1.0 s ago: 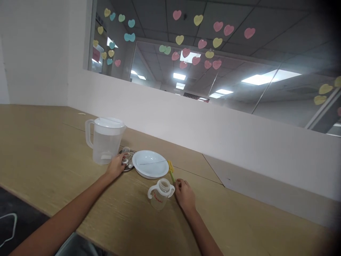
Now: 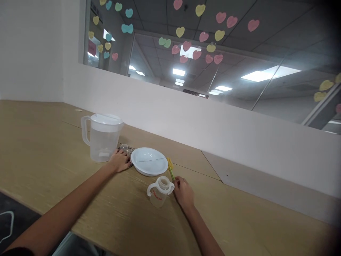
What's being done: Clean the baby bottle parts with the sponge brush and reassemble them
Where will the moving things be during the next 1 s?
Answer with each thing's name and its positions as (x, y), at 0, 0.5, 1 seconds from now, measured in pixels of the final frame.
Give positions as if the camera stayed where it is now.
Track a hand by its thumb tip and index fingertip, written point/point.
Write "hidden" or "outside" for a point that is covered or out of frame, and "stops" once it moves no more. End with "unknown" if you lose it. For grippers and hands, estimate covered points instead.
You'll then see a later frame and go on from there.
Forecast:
clear baby bottle nipple: (124, 148) (128, 146) (131, 144)
left hand: (131, 162)/(129, 162) (128, 155)/(128, 158) (126, 147)/(130, 144)
right hand: (177, 181)/(175, 180) (179, 175)/(177, 173) (160, 156)/(157, 155)

